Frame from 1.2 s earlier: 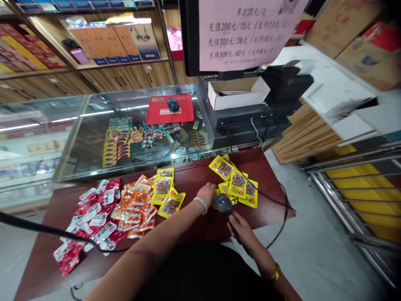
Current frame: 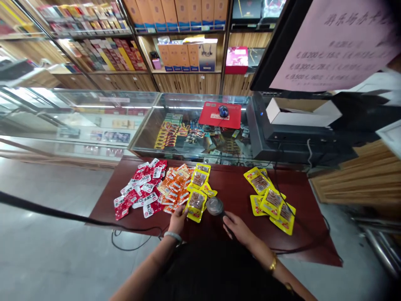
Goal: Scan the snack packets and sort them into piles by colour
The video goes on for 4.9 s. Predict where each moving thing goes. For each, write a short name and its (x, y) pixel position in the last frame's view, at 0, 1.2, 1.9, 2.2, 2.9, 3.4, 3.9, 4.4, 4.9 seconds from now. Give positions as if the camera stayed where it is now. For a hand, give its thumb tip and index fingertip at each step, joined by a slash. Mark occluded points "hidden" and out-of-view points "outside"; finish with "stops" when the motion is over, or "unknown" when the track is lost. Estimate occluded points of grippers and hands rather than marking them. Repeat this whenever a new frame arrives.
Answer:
black handheld barcode scanner: (217, 209) (263, 222) (235, 203) (226, 203) (264, 212) (284, 219) (260, 202) (232, 196) (243, 198)
yellow snack packet: (258, 205) (256, 201) (213, 193) (201, 189) (205, 183) (205, 183) (205, 183) hidden hidden
yellow snack packet: (273, 201) (273, 201) (273, 201) (273, 201) (273, 201) (268, 198) (242, 196) (204, 179) (204, 176)
left hand: (190, 207)/(188, 211) (260, 204)/(256, 200) (210, 199)/(205, 201) (200, 197)/(195, 199) (250, 205)/(248, 199) (263, 207)/(262, 200) (245, 203)/(240, 200) (205, 184)/(202, 187) (214, 184)/(208, 172)
right hand: (223, 217)/(219, 218) (272, 232)/(260, 228) (242, 211)/(238, 216) (232, 211)/(227, 212) (271, 222)/(261, 220) (291, 229)/(280, 231) (267, 211)/(261, 218) (238, 204)/(235, 209) (250, 206)/(245, 211)

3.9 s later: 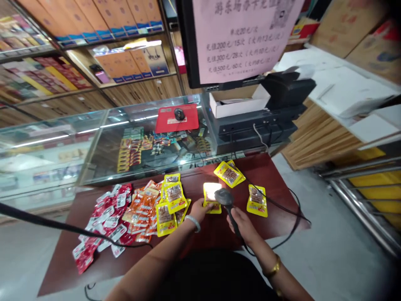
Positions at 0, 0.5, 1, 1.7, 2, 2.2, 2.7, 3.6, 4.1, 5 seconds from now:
black handheld barcode scanner: (226, 201) (197, 205) (209, 202) (236, 198) (228, 201) (214, 203) (186, 214) (208, 204) (239, 196) (203, 210)
yellow snack packet: (212, 197) (173, 193) stops
yellow snack packet: (228, 174) (228, 174) (228, 174) (224, 178) (210, 190) (199, 200) (172, 212) hidden hidden hidden
yellow snack packet: hidden hidden hidden (233, 173) (233, 173) (233, 173) (233, 173) (233, 173) (232, 172) (197, 205)
left hand: (216, 204)/(213, 202) (174, 198)/(172, 202) (183, 195)/(175, 184) (222, 185)/(220, 171) (210, 194)/(207, 193) (199, 202)/(196, 202) (170, 217)/(169, 218) (192, 202)/(190, 189) (228, 172)/(222, 164) (192, 209)/(186, 211)
right hand: (231, 209)/(230, 216) (202, 212)/(204, 217) (215, 209)/(215, 214) (241, 206)/(237, 211) (233, 209)/(232, 216) (219, 210)/(219, 216) (191, 222)/(192, 223) (214, 211)/(213, 215) (245, 203)/(241, 208) (210, 218)/(210, 223)

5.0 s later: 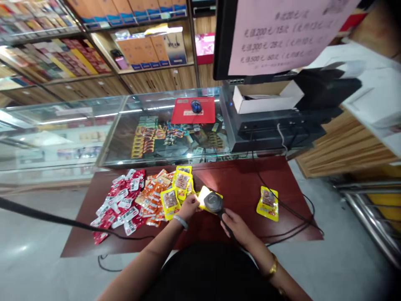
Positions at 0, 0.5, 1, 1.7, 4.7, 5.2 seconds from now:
black handheld barcode scanner: (215, 205) (193, 213) (223, 206) (284, 215) (219, 190) (236, 192)
yellow snack packet: (207, 199) (176, 202) (183, 201) (189, 209) stops
yellow snack packet: (268, 203) (268, 203) (268, 203) (269, 198) (205, 187) (228, 174)
left hand: (202, 202)/(196, 203) (174, 203)/(168, 204) (178, 193)/(172, 185) (266, 193)/(266, 185) (204, 196)/(203, 196) (228, 185)/(225, 182)
right hand: (222, 214)/(220, 218) (200, 221)/(198, 221) (230, 215)/(227, 220) (291, 226)/(280, 226) (226, 200)/(223, 205) (242, 200)/(239, 207)

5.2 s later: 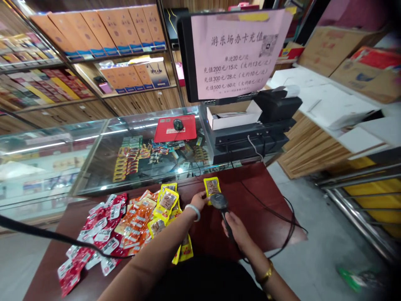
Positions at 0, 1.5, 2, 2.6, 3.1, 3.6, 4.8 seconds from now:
black handheld barcode scanner: (221, 205) (215, 202) (218, 206) (208, 212) (213, 208) (221, 208) (211, 224)
yellow snack packet: hidden hidden hidden hidden (174, 214) (174, 214) (195, 202)
yellow snack packet: hidden (172, 205) (172, 205) (171, 206) (198, 208) (211, 212) (211, 212)
yellow snack packet: (167, 201) (201, 200) (218, 189) stops
left hand: (214, 198)/(211, 196) (202, 206)/(198, 202) (204, 204)/(200, 197) (173, 207)/(167, 203) (198, 204)/(195, 208) (201, 205)/(198, 199) (195, 198)/(189, 200)
right hand: (225, 212)/(225, 220) (220, 209)/(221, 218) (223, 213)/(224, 221) (213, 220)/(214, 225) (219, 217)/(217, 222) (225, 216)/(225, 224) (217, 233)/(214, 235)

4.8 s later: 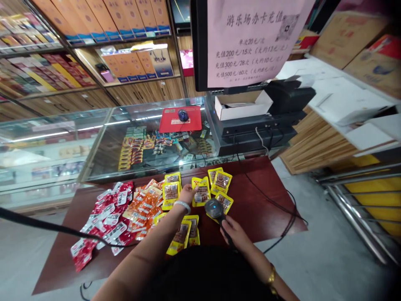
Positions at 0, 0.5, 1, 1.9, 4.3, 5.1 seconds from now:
black handheld barcode scanner: (216, 212) (227, 211) (231, 210) (211, 215) (214, 211) (213, 208)
yellow snack packet: (200, 191) (213, 194) (226, 196) (228, 202) stops
yellow snack packet: (193, 230) (193, 230) (193, 230) (193, 230) (198, 199) (201, 183)
yellow snack packet: (180, 236) hidden hidden (176, 235) (199, 208) (199, 208)
right hand: (222, 220)/(218, 222) (233, 219)/(227, 220) (236, 219)/(232, 222) (217, 222)/(217, 226) (219, 218)/(220, 224) (218, 216)/(219, 221)

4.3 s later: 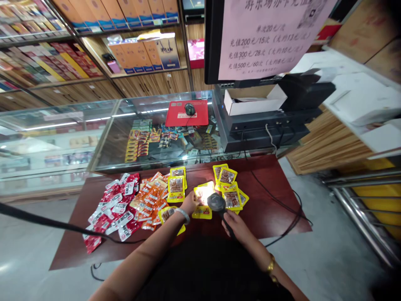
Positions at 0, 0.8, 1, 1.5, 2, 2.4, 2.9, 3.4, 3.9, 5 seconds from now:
black handheld barcode scanner: (218, 206) (217, 203) (214, 203) (215, 201) (222, 199) (220, 201) (221, 202) (226, 197) (228, 203) (206, 214)
yellow snack packet: (176, 188) (177, 183) (176, 188) (196, 190) (213, 183) (218, 180) stops
yellow snack packet: (178, 173) (178, 173) (178, 173) (178, 173) (178, 173) (178, 177) (192, 182) (209, 188) (222, 187) (221, 192)
yellow snack packet: (168, 216) (168, 216) (168, 216) (168, 216) (168, 216) (168, 216) (168, 216) (168, 216) (168, 216) (174, 221)
yellow snack packet: (204, 194) (208, 178) stops
left hand: (206, 201)/(202, 195) (185, 186)/(175, 182) (180, 191)/(166, 185) (197, 191)/(195, 190) (212, 188)/(210, 186) (183, 182)/(170, 180) unknown
right hand: (223, 213)/(223, 219) (223, 211)/(223, 216) (219, 210)/(218, 215) (220, 208)/(218, 211) (227, 208)/(228, 214) (224, 209)/(225, 216) (226, 210)/(226, 215) (231, 205)/(230, 212) (232, 211)/(233, 218) (212, 221)/(209, 221)

